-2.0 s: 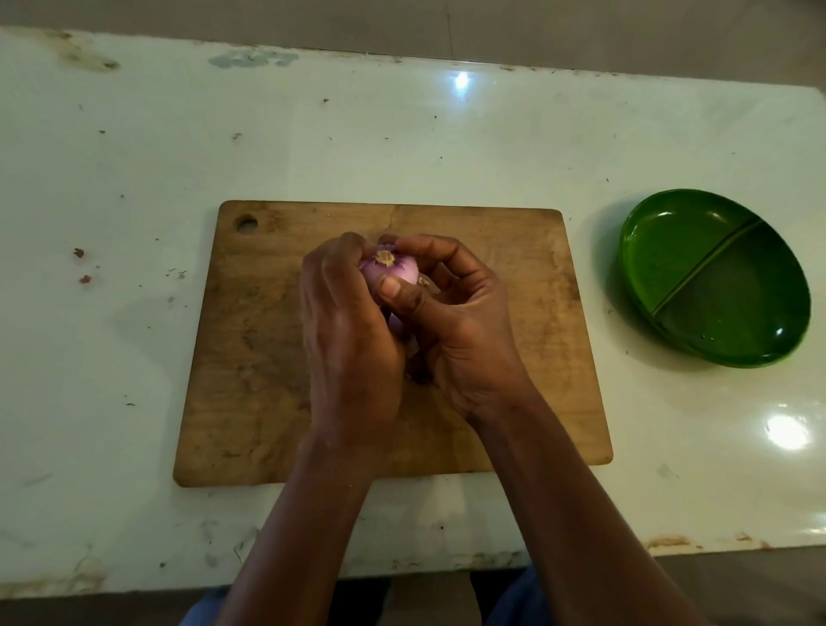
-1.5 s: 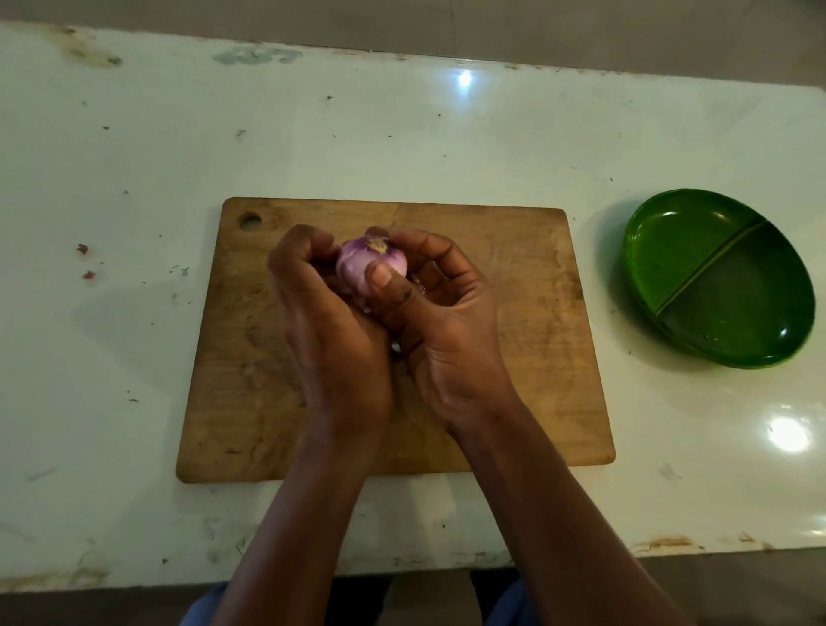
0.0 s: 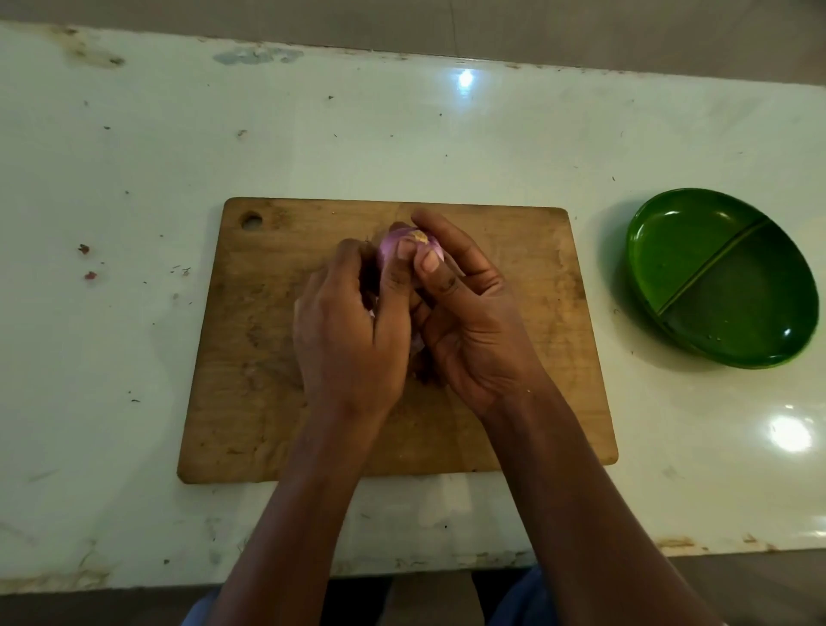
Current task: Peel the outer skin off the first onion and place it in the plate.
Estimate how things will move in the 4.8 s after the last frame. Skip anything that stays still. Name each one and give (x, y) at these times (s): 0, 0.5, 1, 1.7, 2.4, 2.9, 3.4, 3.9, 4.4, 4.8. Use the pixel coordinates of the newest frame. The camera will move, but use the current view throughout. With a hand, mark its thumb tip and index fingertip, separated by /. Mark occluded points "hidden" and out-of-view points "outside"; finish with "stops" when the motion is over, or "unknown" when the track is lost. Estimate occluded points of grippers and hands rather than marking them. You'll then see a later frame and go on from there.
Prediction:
small purple onion: (409, 253) (422, 265) (423, 267) (415, 267) (414, 265) (417, 268) (410, 271) (401, 268) (427, 259) (435, 265)
left hand: (400, 240)/(397, 257) (392, 250)/(394, 263) (399, 254)/(404, 269) (403, 275)/(396, 236) (392, 271)/(379, 251) (388, 266)/(380, 256) (374, 263)/(369, 260) (353, 249)/(346, 244) (309, 228)/(316, 225) (385, 248)/(382, 230)
right hand: (419, 257)/(408, 212) (424, 275)/(408, 222) (425, 282)/(407, 232) (409, 282)/(407, 236) (402, 283)/(404, 239) (406, 283)/(407, 242) (400, 287)/(398, 244) (406, 276)/(400, 232) (422, 285)/(431, 213) (432, 293)/(443, 222)

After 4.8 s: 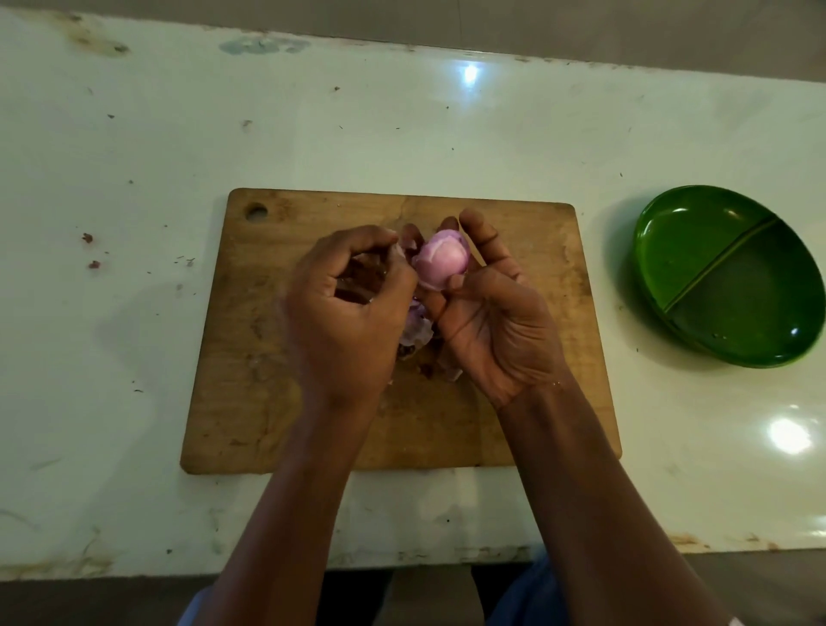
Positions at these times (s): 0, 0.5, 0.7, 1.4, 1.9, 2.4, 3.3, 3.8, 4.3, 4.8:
small purple onion: (441, 258) (442, 269) (444, 276) (469, 282) (481, 256) (444, 242) (442, 264) (424, 260) (418, 257) (414, 261)
left hand: (391, 240)/(389, 222) (424, 257)/(409, 256) (411, 263)/(403, 276) (406, 251)/(411, 269) (415, 248)/(419, 257) (415, 249)/(413, 249) (421, 260)/(412, 243) (401, 242)/(387, 250) (388, 240)/(375, 228) (324, 228)/(303, 203)
right hand: (438, 286)/(451, 215) (437, 293)/(437, 232) (435, 294)/(445, 244) (467, 302)/(483, 235) (486, 268)/(483, 216) (453, 256)/(438, 208) (469, 228)/(409, 244) (445, 240)/(403, 242) (438, 254)/(409, 230) (443, 252)/(407, 221)

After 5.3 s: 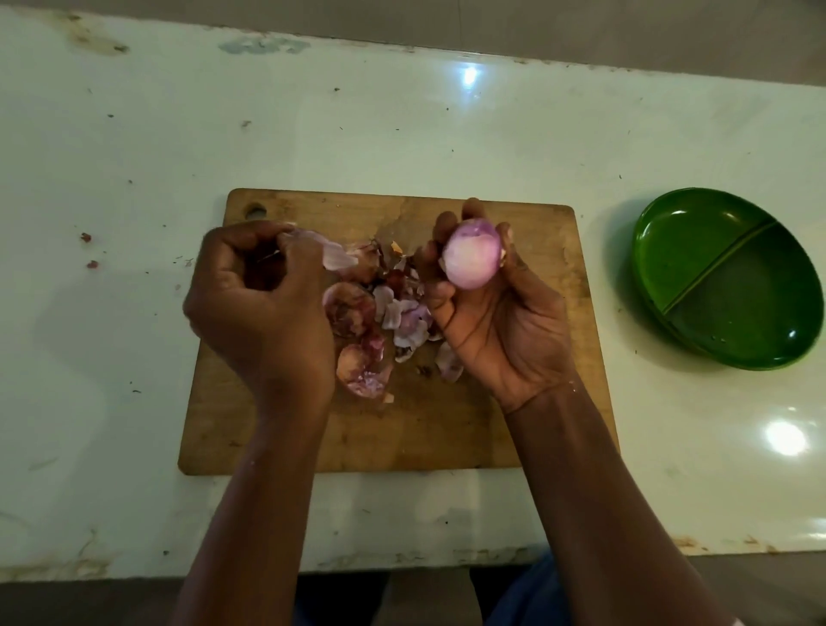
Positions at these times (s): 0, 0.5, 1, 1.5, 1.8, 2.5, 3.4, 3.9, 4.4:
small purple onion: (471, 253) (450, 256) (438, 248) (434, 257) (444, 259) (422, 257) (428, 254) (448, 263) (456, 265)
left hand: (296, 231)/(284, 214) (382, 243)/(383, 220) (408, 245)/(399, 234) (410, 250)/(402, 226) (429, 258)/(405, 237) (418, 257)/(369, 257) (388, 252)/(334, 242) (358, 245)/(298, 238) (318, 242)/(297, 232)
right hand: (487, 239)/(446, 213) (483, 226)/(438, 221) (458, 245)/(429, 225) (440, 252)/(417, 236) (445, 251)/(421, 244) (432, 253)/(401, 240) (434, 250)/(410, 239) (477, 256)/(430, 228) (474, 247)/(443, 225)

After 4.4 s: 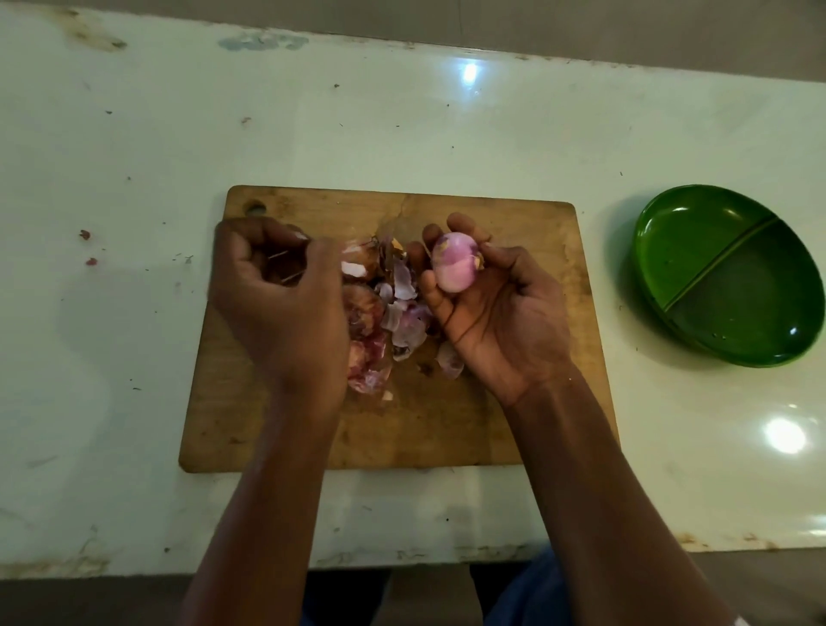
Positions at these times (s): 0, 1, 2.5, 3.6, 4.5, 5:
small purple onion: (456, 262) (443, 255) (443, 249) (427, 256) (464, 241) (447, 251)
left hand: (317, 239)/(296, 229) (419, 244)/(404, 226) (421, 242)/(374, 209) (388, 245)/(366, 242) (351, 232)/(312, 211) (392, 235)/(378, 215)
right hand: (475, 244)/(443, 222) (460, 249)/(443, 224) (457, 248)/(445, 219) (450, 249)/(431, 224) (474, 240)/(433, 208) (473, 235)/(427, 227)

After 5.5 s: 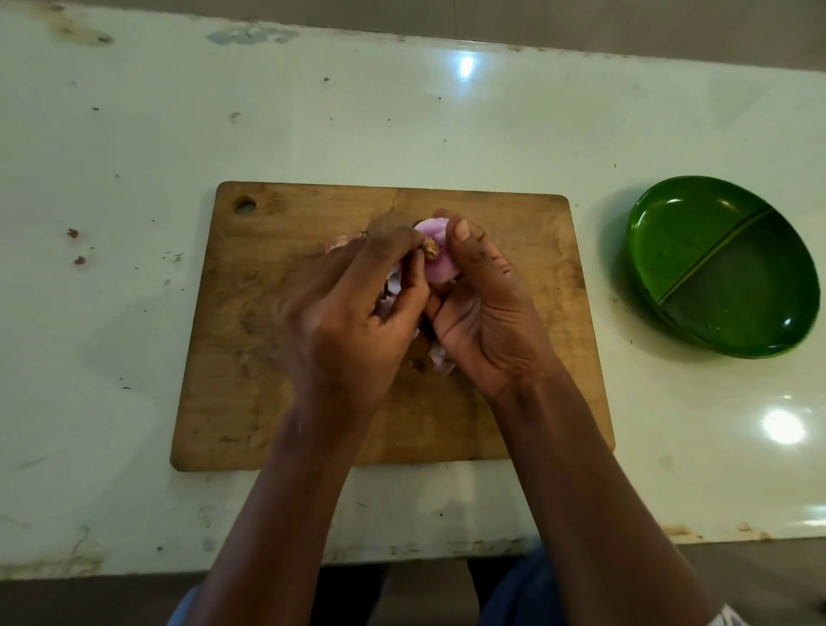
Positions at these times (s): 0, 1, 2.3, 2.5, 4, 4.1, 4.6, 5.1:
small purple onion: (435, 249) (396, 247) (441, 241) (439, 238) (422, 243) (420, 241) (430, 248) (437, 248)
left hand: (420, 250)/(411, 230) (394, 245)/(324, 253) (311, 221)/(261, 208) (358, 216)/(331, 192) (389, 224)/(380, 208) (405, 233)/(387, 205) (405, 238)/(395, 225) (419, 238)/(398, 199)
right hand: (446, 225)/(417, 230) (413, 246)/(386, 231) (454, 231)/(418, 216) (459, 230)/(430, 215) (450, 227)/(420, 216) (442, 235)/(417, 214) (437, 235)/(420, 221) (443, 233)/(422, 222)

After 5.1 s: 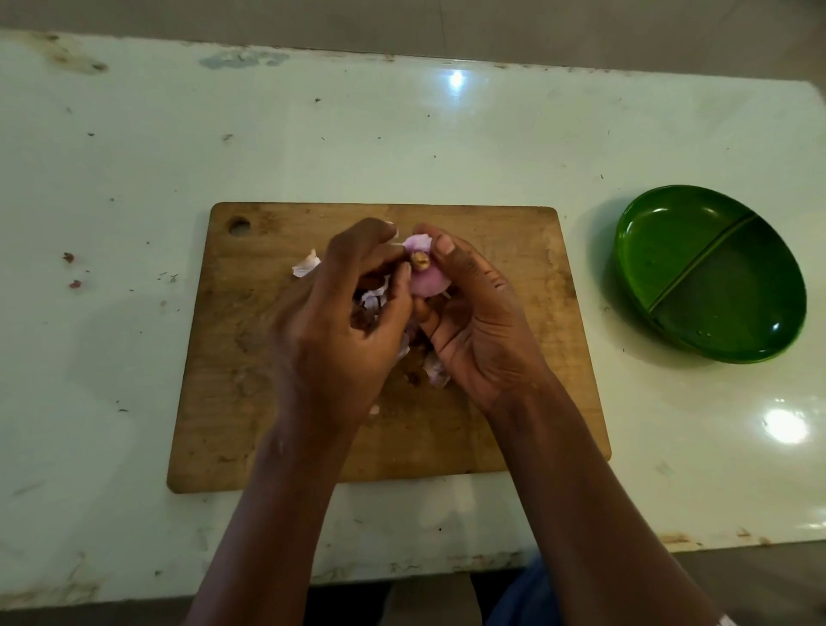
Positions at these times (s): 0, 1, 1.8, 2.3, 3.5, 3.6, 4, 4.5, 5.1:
small purple onion: (425, 265) (388, 265) (411, 255) (404, 260) (410, 258) (408, 257) (391, 265) (393, 254) (384, 266)
left hand: (405, 255)/(383, 219) (371, 264)/(312, 265) (401, 243)/(335, 218) (390, 257)/(367, 237) (393, 264)/(375, 236) (385, 267)/(376, 243) (377, 261)/(349, 229) (368, 246)/(305, 211) (373, 259)/(325, 235)
right hand: (430, 250)/(410, 239) (410, 265)/(383, 243) (430, 253)/(406, 231) (418, 256)/(403, 236) (415, 245)/(401, 226) (413, 245)/(398, 226) (398, 255)/(386, 235) (404, 250)/(389, 231) (390, 260)/(379, 239)

